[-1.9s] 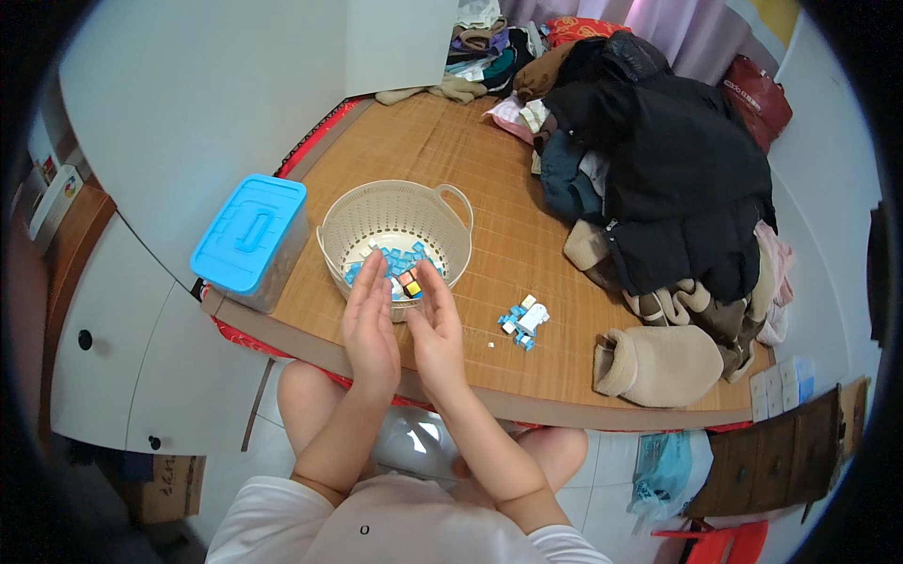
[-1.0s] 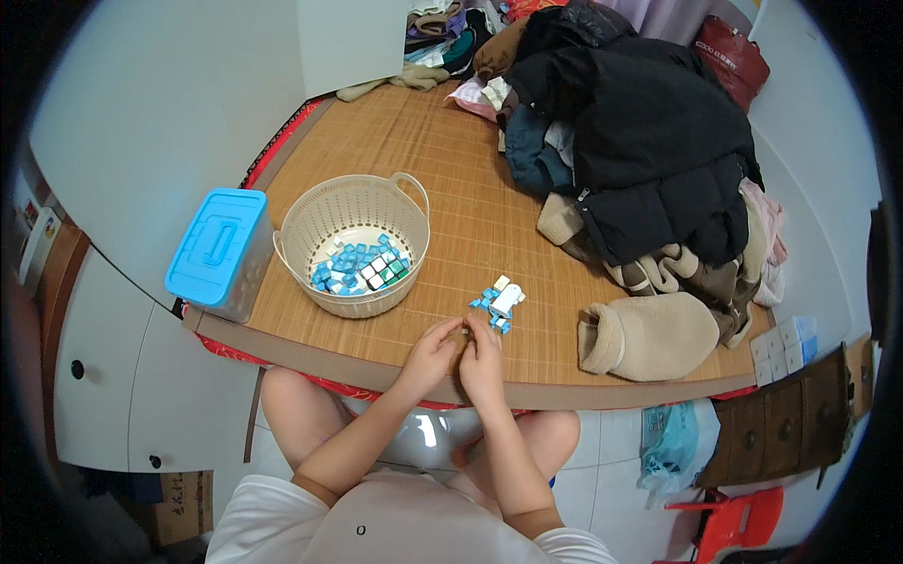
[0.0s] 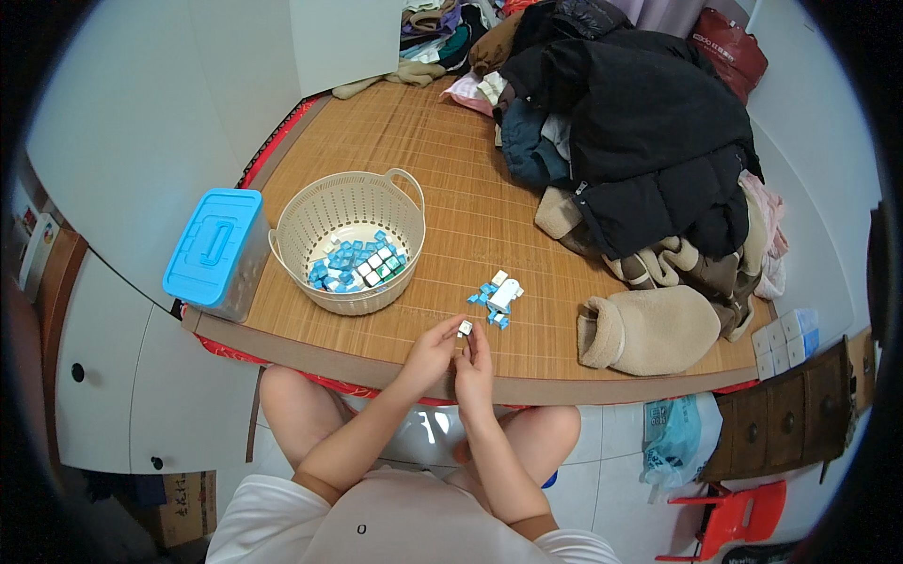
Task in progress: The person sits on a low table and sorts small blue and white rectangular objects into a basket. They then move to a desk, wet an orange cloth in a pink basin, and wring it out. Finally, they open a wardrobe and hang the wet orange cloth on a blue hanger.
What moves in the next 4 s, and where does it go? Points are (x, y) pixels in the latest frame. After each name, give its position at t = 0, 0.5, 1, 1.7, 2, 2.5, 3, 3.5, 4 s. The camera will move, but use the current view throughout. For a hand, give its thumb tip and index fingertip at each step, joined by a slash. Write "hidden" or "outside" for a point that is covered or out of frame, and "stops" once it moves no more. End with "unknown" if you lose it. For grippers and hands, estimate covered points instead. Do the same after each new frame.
small white and blue tile: (464, 327) (466, 325) (440, 294) (332, 267) hidden hidden hidden hidden hidden
left hand: (455, 336)/(464, 316) (456, 340)/(463, 316) (429, 321)/(434, 284) (334, 296)/(325, 259) (352, 298)/(345, 263) (442, 335)/(445, 305) (464, 358)/(462, 329) (475, 345)/(475, 319) (473, 341)/(478, 315)
right hand: (458, 354)/(475, 323) (457, 349)/(477, 320) (436, 332)/(457, 289) (346, 302)/(359, 253) (377, 318)/(388, 266) (464, 352)/(479, 318) (497, 349)/(515, 321) (491, 343)/(502, 313) (477, 347)/(488, 316)

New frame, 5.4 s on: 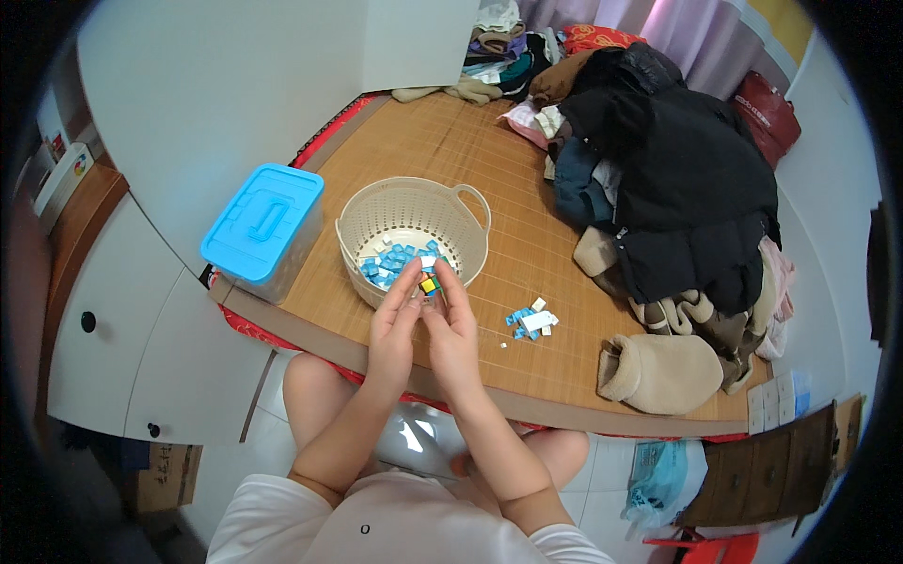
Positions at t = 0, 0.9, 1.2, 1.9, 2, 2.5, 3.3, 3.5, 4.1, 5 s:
small blue tiles: (521, 333) (521, 333) (521, 333) (521, 333) (522, 332) (523, 335) (518, 340) (519, 337) (445, 286) hidden
left hand: (417, 300)/(417, 264) (463, 326)/(467, 290) (485, 333)/(490, 306) (492, 332)/(506, 317) (494, 337)/(508, 322) (495, 344)/(509, 327) (499, 346)/(512, 327) (497, 348)/(509, 324) (431, 312)/(435, 275) (418, 312)/(419, 268)
right hand: (427, 307)/(438, 264) (483, 333)/(500, 296) (508, 357)/(526, 331) (498, 359)/(519, 332) (497, 359)/(519, 332) (498, 359)/(521, 331) (498, 363)/(516, 336) (498, 368)/(520, 335) (441, 337)/(461, 283) (444, 335)/(467, 289)

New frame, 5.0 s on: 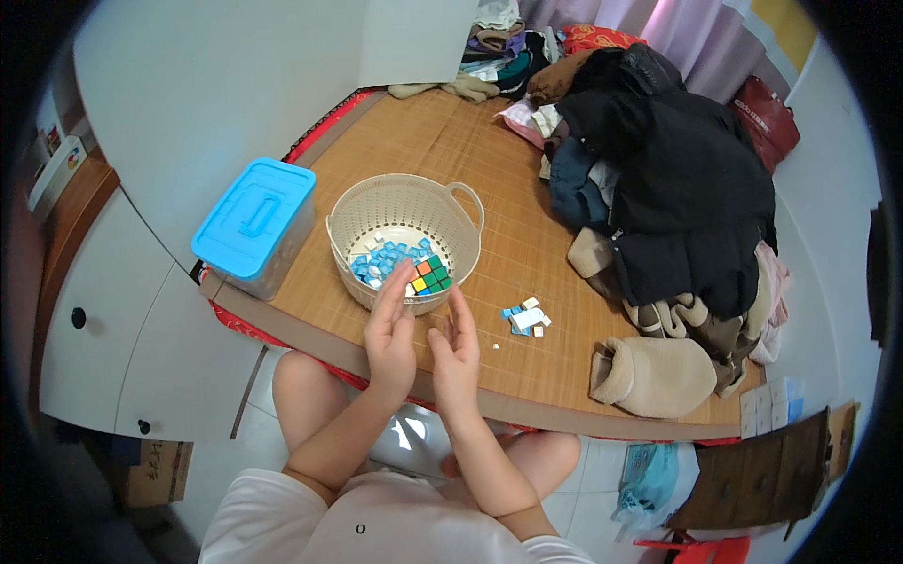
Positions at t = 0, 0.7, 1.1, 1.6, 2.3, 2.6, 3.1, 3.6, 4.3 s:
pair of blue tiles: hidden (516, 329) (513, 329) (506, 350) (499, 376) (495, 365) (493, 364) (495, 355) (499, 356)
left hand: (408, 311)/(410, 267) (484, 358)/(498, 337) (499, 353)/(510, 334) (487, 357)/(503, 341) (480, 355)/(497, 338) (479, 358)/(496, 344) (483, 360)/(498, 342) (492, 360)/(505, 341) (497, 357)/(502, 340)
right hand: (435, 334)/(458, 288) (511, 353)/(526, 331) (511, 347)/(522, 326) (506, 369)/(515, 346) (501, 392)/(517, 367) (499, 376)/(513, 351) (482, 393)/(512, 365) (487, 367)/(509, 343) (493, 366)/(507, 339)

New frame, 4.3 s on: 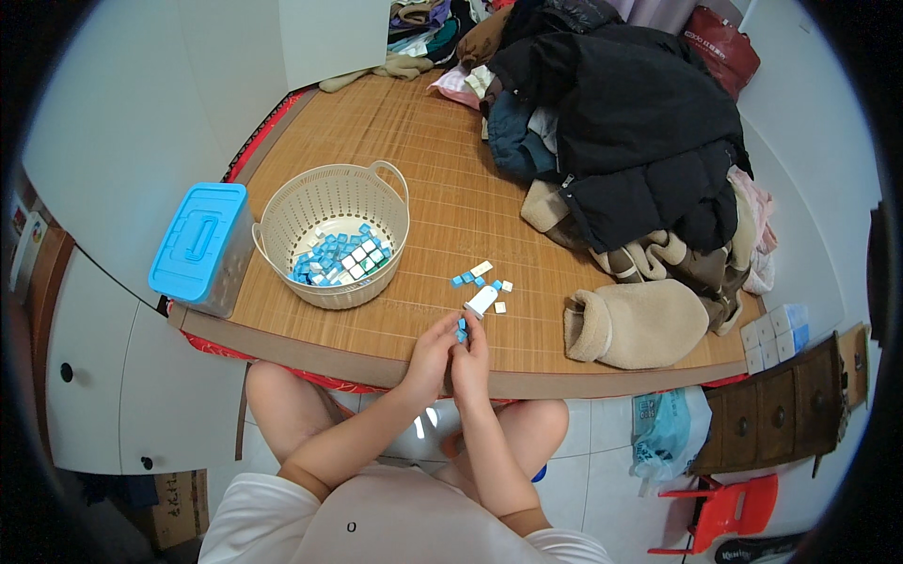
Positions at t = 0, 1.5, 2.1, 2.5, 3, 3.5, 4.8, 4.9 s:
pair of blue tiles: (461, 330) (409, 292) (331, 257) hidden hidden hidden hidden hidden
white oblong plastic piece: (481, 300) (481, 300) (481, 300) (481, 300) (481, 300) (482, 301) (380, 260) (356, 256)
left hand: (456, 332)/(461, 313) (394, 313)/(399, 276) (309, 276)/(317, 243) (311, 283)/(314, 245) (420, 311)/(433, 283) (458, 317)/(464, 293) (370, 314)/(364, 272) (348, 311)/(340, 268)
right hand: (456, 341)/(467, 311) (403, 317)/(416, 272) (327, 282)/(335, 236) (339, 290)/(348, 243) (426, 320)/(442, 280) (468, 340)/(489, 310) (382, 328)/(401, 276) (361, 321)/(378, 269)

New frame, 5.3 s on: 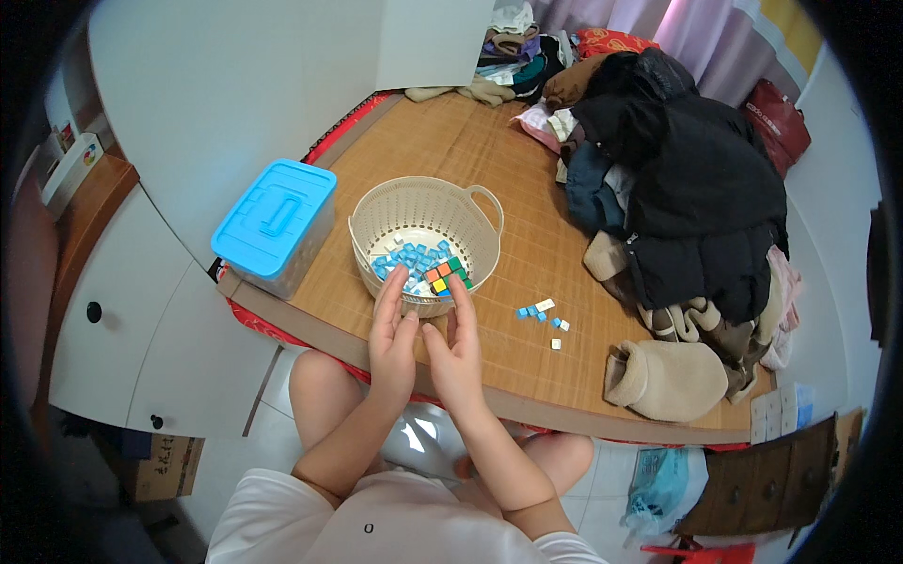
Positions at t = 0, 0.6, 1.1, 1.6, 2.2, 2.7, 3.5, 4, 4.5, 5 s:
pair of blue and white tiles: hidden hidden hidden (525, 330) (523, 343) (535, 325) (436, 285) hidden hidden hidden
left hand: (408, 314)/(400, 271) (501, 331)/(509, 303) (508, 320)/(517, 295) (519, 336)/(526, 319) (514, 356)/(522, 333) (522, 347)/(532, 316) (418, 305)/(415, 262) (455, 320)/(459, 276) (521, 343)/(528, 319) (547, 342)/(547, 316)
right hand: (429, 327)/(452, 279) (526, 364)/(548, 342) (536, 357)/(558, 338) (517, 348)/(532, 325) (517, 360)/(532, 338) (522, 354)/(544, 322) (428, 311)/(443, 269) (462, 326)/(479, 284) (519, 353)/(538, 324) (546, 346)/(565, 332)

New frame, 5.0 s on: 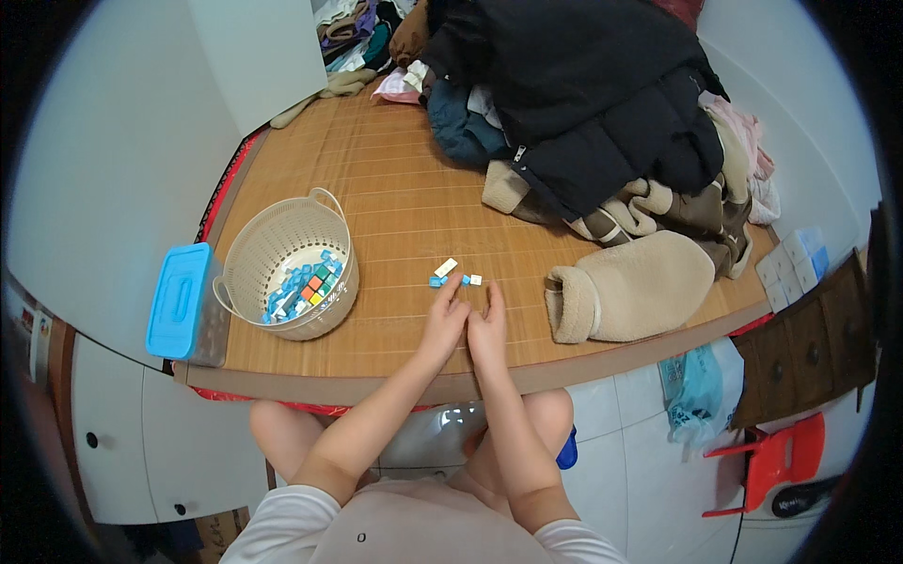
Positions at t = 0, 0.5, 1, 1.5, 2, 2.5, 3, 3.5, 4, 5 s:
pair of blue and white tiles: (471, 281) (471, 280) (471, 284) (464, 299) (327, 299) hidden hidden hidden hidden hidden
left hand: (468, 304)/(461, 276) (461, 292)/(466, 275) (460, 296)/(463, 273) (452, 320)/(458, 290) (338, 337)/(330, 293) (282, 342)/(267, 304) (313, 339)/(301, 299) (413, 314)/(408, 278) (430, 294)/(426, 269) (435, 300)/(442, 278)
right hand: (472, 308)/(492, 283) (465, 299)/(482, 273) (465, 302)/(481, 276) (459, 328)/(481, 290) (350, 341)/(360, 282) (291, 340)/(289, 288) (320, 341)/(323, 286) (424, 318)/(437, 282) (447, 303)/(460, 268) (438, 298)/(443, 273)

